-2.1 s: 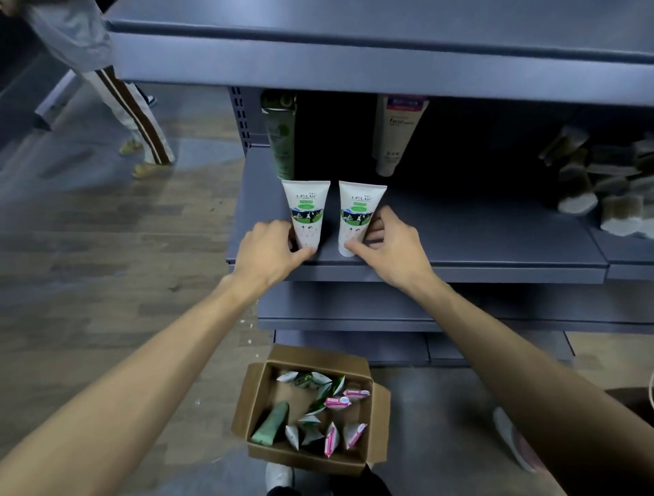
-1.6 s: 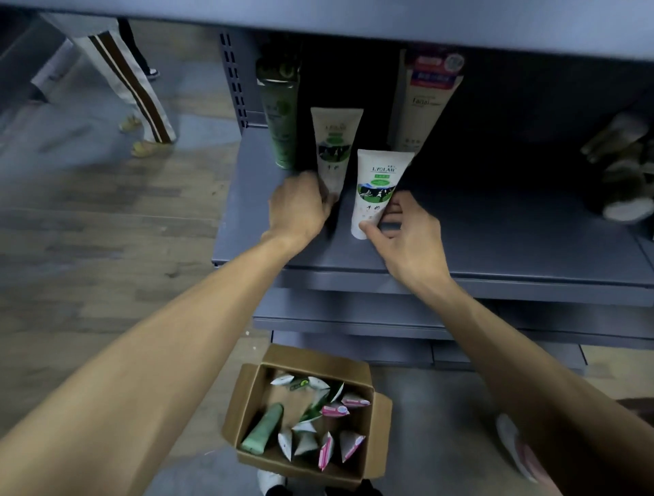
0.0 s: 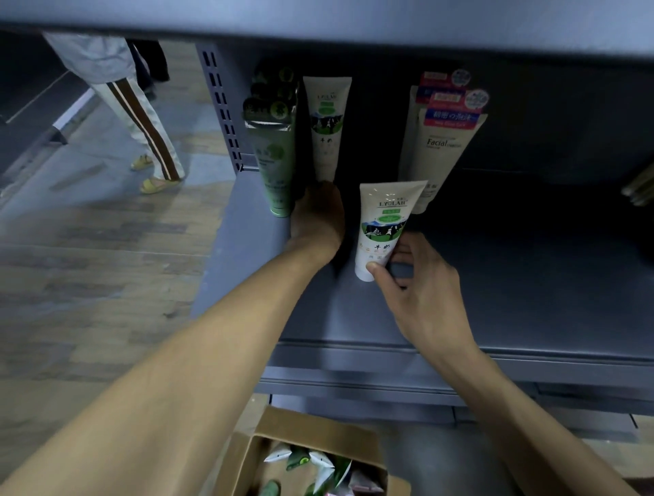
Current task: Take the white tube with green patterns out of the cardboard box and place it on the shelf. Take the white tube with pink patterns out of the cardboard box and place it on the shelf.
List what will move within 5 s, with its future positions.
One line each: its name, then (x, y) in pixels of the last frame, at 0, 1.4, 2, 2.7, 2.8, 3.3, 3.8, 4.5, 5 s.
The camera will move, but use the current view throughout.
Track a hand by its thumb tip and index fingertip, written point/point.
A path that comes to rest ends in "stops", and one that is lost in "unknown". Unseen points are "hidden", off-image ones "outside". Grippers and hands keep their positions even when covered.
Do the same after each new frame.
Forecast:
white tube with green cow label: (326, 125) (322, 85) stops
white tube with green cow label: (383, 227) (326, 151) (327, 143) (318, 161) stops
left hand: (330, 198)/(327, 195) (231, 273)/(247, 267) (237, 274)/(249, 269) (252, 302)/(264, 273) (272, 321)/(284, 294) outside/(282, 482) outside outside outside
right hand: (373, 262)/(385, 243) (322, 185)/(342, 169) (323, 176)/(343, 160) (356, 269)/(383, 220) (370, 309)/(401, 259) outside/(380, 473) outside outside outside

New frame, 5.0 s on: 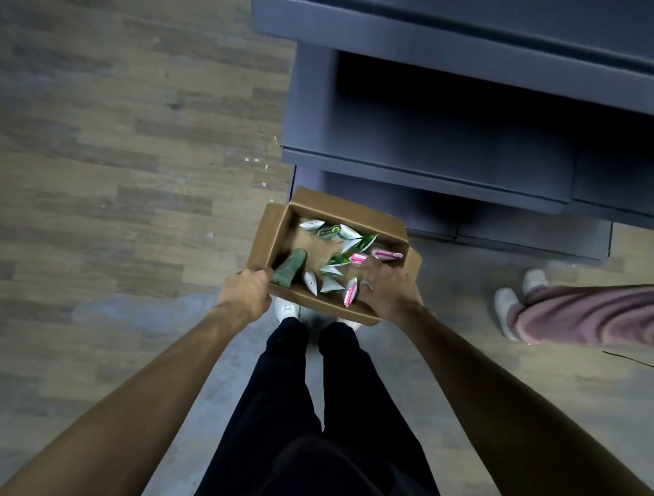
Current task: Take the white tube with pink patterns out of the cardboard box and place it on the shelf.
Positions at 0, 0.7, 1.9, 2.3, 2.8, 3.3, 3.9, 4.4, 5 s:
white facial cleanser tube with pink top: (359, 259) (359, 259) (370, 261) (369, 265) (379, 267) (396, 241) (437, 151) outside outside
white facial cleanser tube with pink top: (386, 255) (386, 255) (383, 255) (383, 259) (399, 263) (429, 234) (507, 141) outside outside
left hand: (265, 289)/(268, 276) (292, 280)/(297, 271) (354, 262)/(361, 253) (354, 262)/(359, 259) (373, 262)/(376, 254) (391, 240)/(385, 232) (425, 133)/(408, 125) unknown
right hand: (363, 281)/(363, 261) (348, 288)/(347, 271) (400, 257)/(395, 253) (401, 257)/(398, 258) (410, 259)/(412, 256) (450, 229)/(449, 220) (561, 115)/(555, 82) unknown

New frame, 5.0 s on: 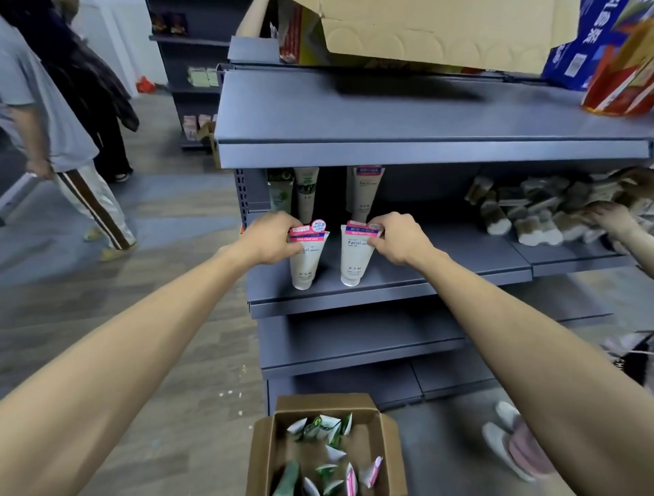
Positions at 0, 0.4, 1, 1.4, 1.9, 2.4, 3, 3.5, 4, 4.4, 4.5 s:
white facial cleanser tube with pink top: (306, 256) (303, 251) (336, 242) (373, 217) (386, 203) (386, 199) (382, 197) (379, 199) (374, 188) stops
white facial cleanser tube with pink top: (357, 253) (358, 250) (357, 244) (390, 231) (399, 229) (398, 229) (398, 229) (401, 228) (401, 227) (381, 219) (378, 217)
left hand: (299, 245)/(289, 247) (298, 270)/(289, 252) (327, 272)/(316, 273) (365, 247)/(352, 249) (380, 232)/(362, 230) (376, 228)/(361, 226) (375, 224)/(356, 224) (374, 225)/(353, 222) (362, 232)/(351, 229) (339, 237)/(332, 232) (334, 236)/(327, 231)
right hand: (370, 241)/(368, 235) (362, 254)/(369, 242) (362, 263)/(371, 242) (394, 247)/(400, 229) (403, 245)/(409, 228) (402, 246)/(408, 229) (402, 246)/(408, 229) (401, 246)/(409, 229) (401, 244)/(407, 227) (379, 239)/(385, 220) (375, 237)/(381, 217)

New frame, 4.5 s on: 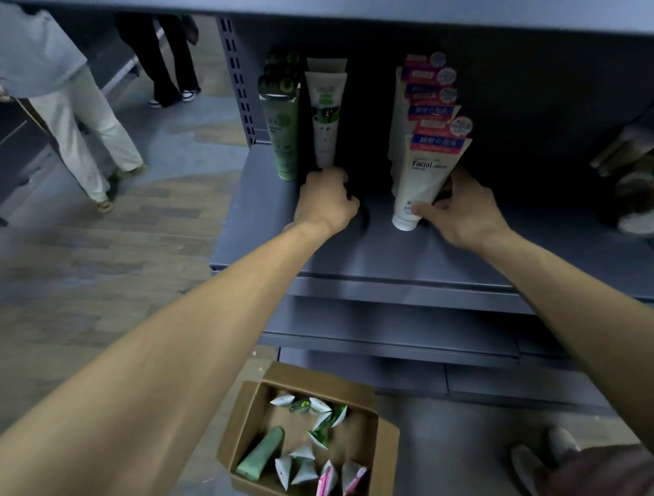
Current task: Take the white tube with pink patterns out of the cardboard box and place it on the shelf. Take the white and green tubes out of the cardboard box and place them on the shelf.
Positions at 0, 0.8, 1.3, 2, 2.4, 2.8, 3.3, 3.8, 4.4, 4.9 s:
left hand: (349, 194)/(342, 184) (340, 207)/(335, 191) (348, 210)/(342, 192) (343, 212)/(339, 192) (337, 245)/(347, 216) (295, 293)/(303, 273) (288, 358)/(293, 344) (285, 431)/(288, 422) (288, 466)/(278, 466) (269, 464)/(284, 453)
right hand: (411, 205)/(430, 174) (411, 197)/(431, 167) (418, 195)/(437, 167) (427, 230)/(456, 204) (427, 271)/(448, 251) (384, 318)/(401, 304) (340, 363)/(349, 350) (336, 429)/(342, 415) (334, 451)/(344, 449) (304, 458)/(307, 449)

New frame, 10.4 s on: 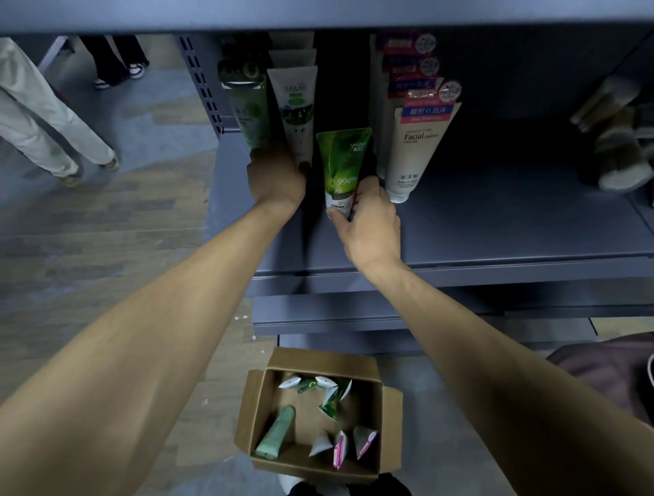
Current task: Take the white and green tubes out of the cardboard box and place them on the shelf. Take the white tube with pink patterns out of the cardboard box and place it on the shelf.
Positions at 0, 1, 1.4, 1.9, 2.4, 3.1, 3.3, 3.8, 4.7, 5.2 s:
bright green tube with white cap: (341, 169) (341, 113) (346, 88) (345, 72) (342, 72) (338, 102) stops
left hand: (301, 162)/(275, 152) (307, 172)/(307, 162) (306, 176)/(305, 167) (300, 178)/(301, 170) (297, 187)/(298, 177) (272, 201)/(272, 191) (264, 205)/(264, 194) (275, 232)/(278, 215) (323, 385)/(323, 376) (319, 423)/(315, 408)
right hand: (331, 207)/(355, 196) (344, 156)/(362, 143) (348, 138)/(359, 129) (341, 130)/(357, 114) (342, 124)/(357, 108) (342, 138)/(359, 120) (343, 153)/(358, 144) (348, 202)/(368, 189) (408, 367)/(415, 349) (381, 411)/(390, 400)

